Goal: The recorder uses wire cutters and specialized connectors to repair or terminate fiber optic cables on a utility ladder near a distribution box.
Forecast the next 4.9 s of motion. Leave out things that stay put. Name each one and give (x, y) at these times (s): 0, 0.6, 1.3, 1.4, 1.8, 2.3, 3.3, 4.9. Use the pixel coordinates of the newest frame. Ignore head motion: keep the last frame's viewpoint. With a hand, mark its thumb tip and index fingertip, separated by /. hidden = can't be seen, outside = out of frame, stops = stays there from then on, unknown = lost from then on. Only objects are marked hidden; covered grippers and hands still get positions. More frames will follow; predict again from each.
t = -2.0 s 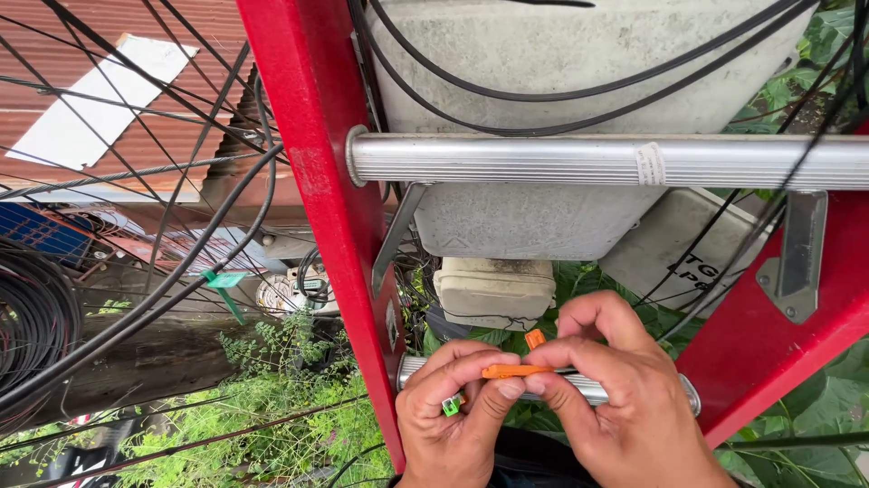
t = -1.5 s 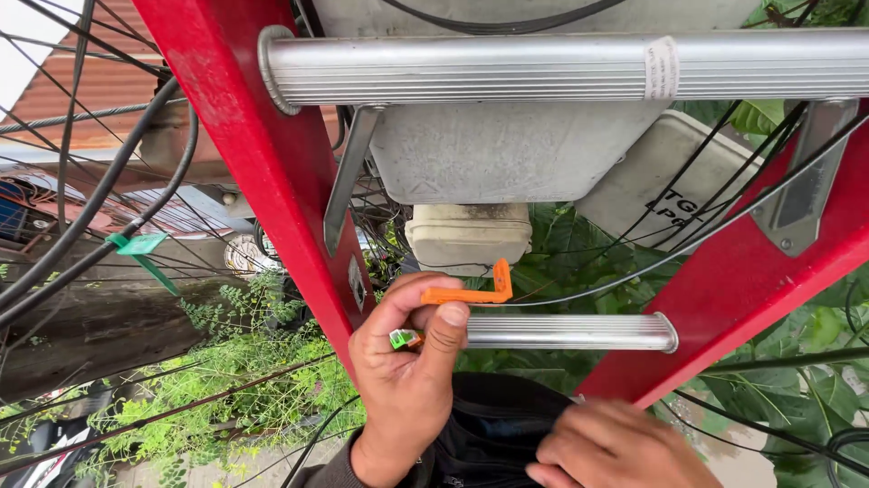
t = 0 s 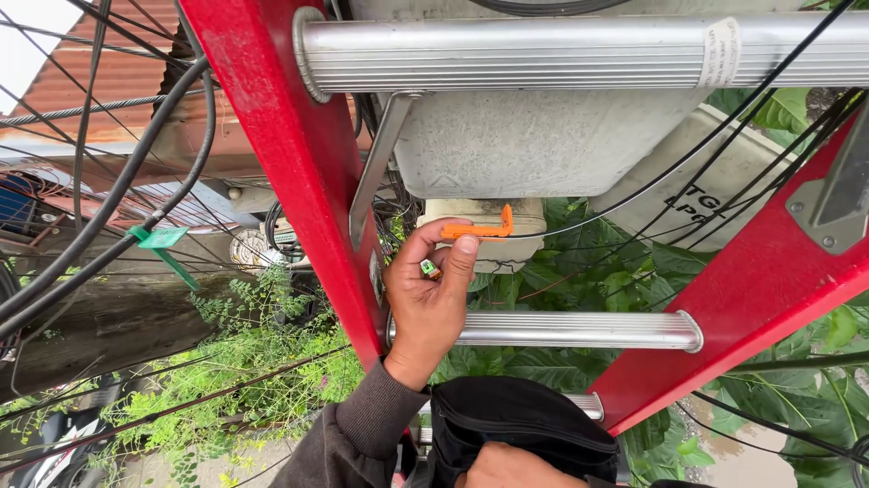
orange plastic fiber holder: (475, 230) (477, 236) (480, 237) (478, 234) (480, 225) (483, 226) (472, 210) (473, 214)
green and white fiber connector: (429, 268) (431, 272) (431, 274) (430, 272) (431, 262) (435, 261) (427, 246) (427, 252)
thin black fiber cable with orange tip: (535, 236) (534, 240) (538, 242) (538, 238) (539, 228) (542, 229) (530, 210) (533, 214)
left hand: (471, 240)/(466, 224) (471, 247)/(465, 233) (475, 247)/(471, 232) (476, 245)/(472, 231) (477, 238)/(472, 224) (478, 236)/(474, 223) (469, 221)/(466, 210) (469, 224)/(466, 215)
right hand: outside outside outside outside outside/(523, 473) outside/(485, 420) (456, 393)/(462, 392) unknown

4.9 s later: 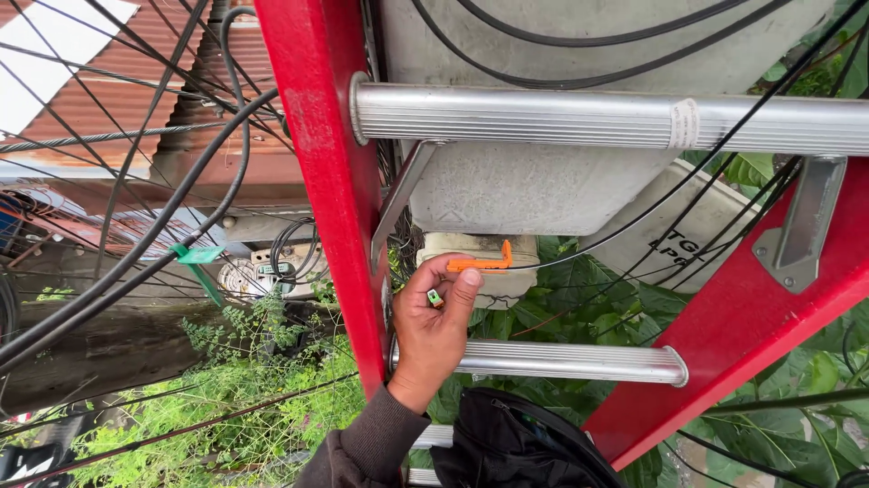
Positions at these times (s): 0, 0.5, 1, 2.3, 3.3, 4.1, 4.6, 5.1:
orange plastic fiber holder: (478, 264) (529, 351) (521, 344) (565, 366) (543, 378) (550, 364) (556, 369) (559, 373)
green and white fiber connector: (434, 298) (488, 370) (471, 362) hidden hidden (442, 406) (457, 404) (453, 391)
gray metal fiber cleaver: hidden (543, 413) (525, 409) (501, 371) (509, 384) (524, 372) (528, 378) (527, 380)
thin black fiber cable with orange tip: (534, 267) (590, 378) (585, 366) (760, 360) hidden hidden hidden hidden
left hand: (475, 274)/(472, 264) (503, 341)/(509, 339) (507, 344)/(506, 336) (452, 281)/(486, 308) (464, 284)/(499, 317) (484, 409)/(479, 313) (485, 425)/(498, 317) (458, 353)/(481, 304)

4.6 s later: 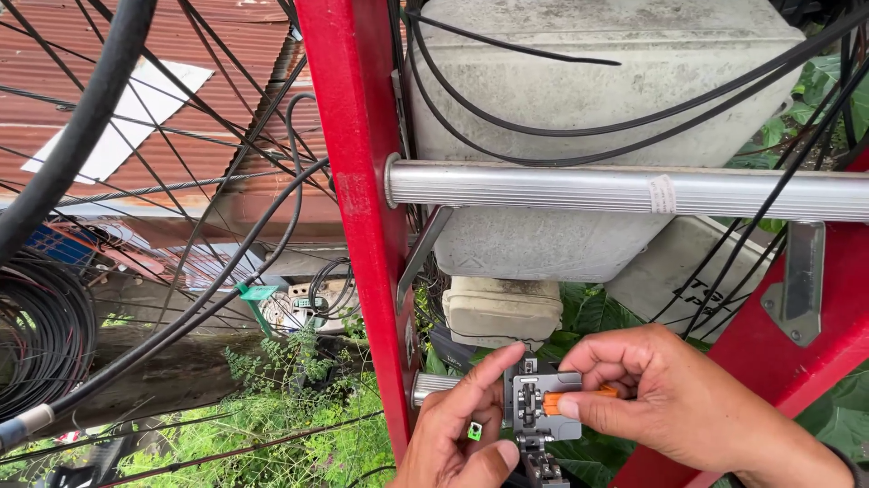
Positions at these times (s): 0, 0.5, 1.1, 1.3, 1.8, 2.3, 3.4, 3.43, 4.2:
orange plastic fiber holder: (570, 403) (573, 406) (575, 399) (572, 397) (573, 397) (575, 399) (582, 389) (582, 392) (579, 352)
green and white fiber connector: (474, 431) (470, 419) (470, 415) (470, 413) (476, 411) (477, 413) (483, 411) (492, 416) hidden
gray metal fiber cleaver: (543, 409) (542, 412) (543, 406) (541, 405) (542, 405) (544, 406) (552, 397) (551, 398) outside
left hand: (501, 454)/(515, 349) (476, 381)/(498, 336) (455, 366)/(481, 345) (504, 413)/(500, 337) (528, 412)/(530, 345) (526, 409)/(529, 341) (530, 446)/(490, 315) (545, 469)/(506, 320) outside/(553, 470)
right hand: (566, 410)/(561, 404) (563, 420)/(560, 413) (564, 411)/(562, 402) (564, 409)/(559, 399) (566, 407)/(562, 398) (566, 410)/(563, 400) (574, 399)/(569, 388) (573, 400)/(568, 388) (597, 360)/(593, 336)

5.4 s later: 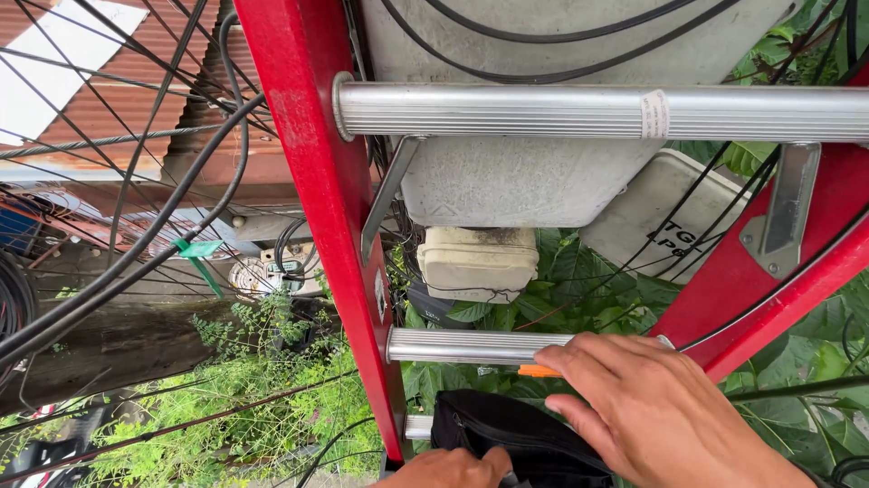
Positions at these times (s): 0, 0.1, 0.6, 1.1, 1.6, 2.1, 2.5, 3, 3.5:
orange plastic fiber holder: (538, 370) (550, 379) (552, 371) (556, 377) (546, 263) (508, 255) (493, 244) (498, 422) (501, 426)
green and white fiber connector: hidden hidden hidden hidden (474, 295) (448, 283) (439, 277) (441, 365) (443, 422)
gray metal fiber cleaver: (513, 481) (515, 478) (522, 460) hidden hidden hidden hidden hidden hidden
thin black fiber cable with orange tip: (699, 342) (706, 341) (697, 327) (702, 329) (558, 272) (539, 269) (585, 239) (607, 284) (591, 305)
left hand: (488, 486)/(487, 467) (482, 482)/(481, 467) (498, 467)/(504, 452) (481, 464)/(474, 449) (552, 310)/(545, 244) (529, 274)/(525, 242) (488, 248)/(502, 225) (501, 424)/(496, 413) (500, 449)/(499, 436)
right hand: (560, 409)/(548, 362) (568, 407)/(557, 361) (561, 400)/(554, 364) (567, 398)/(560, 362) (580, 291)/(591, 245) (551, 289)/(563, 259) (589, 257)/(584, 255) (621, 301)/(614, 292) (606, 321)/(607, 314)

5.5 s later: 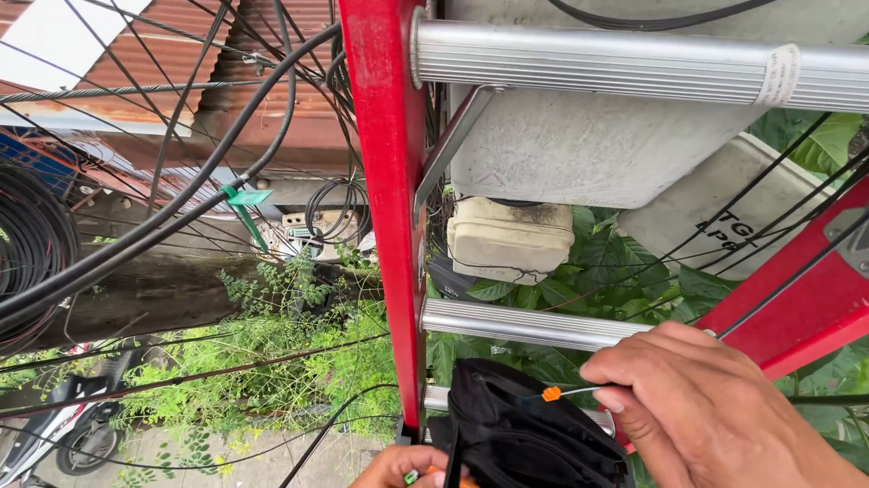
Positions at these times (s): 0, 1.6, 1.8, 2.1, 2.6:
green and white fiber connector: (411, 477) hidden hidden (440, 303) (501, 263)
thin black fiber cable with orange tip: (576, 390) (592, 355) (613, 311) (554, 287) (565, 253)
right hand: (604, 394)/(612, 373) (615, 365)/(620, 347) (631, 329)/(630, 307) (528, 312)/(539, 275) (507, 270)/(502, 234)

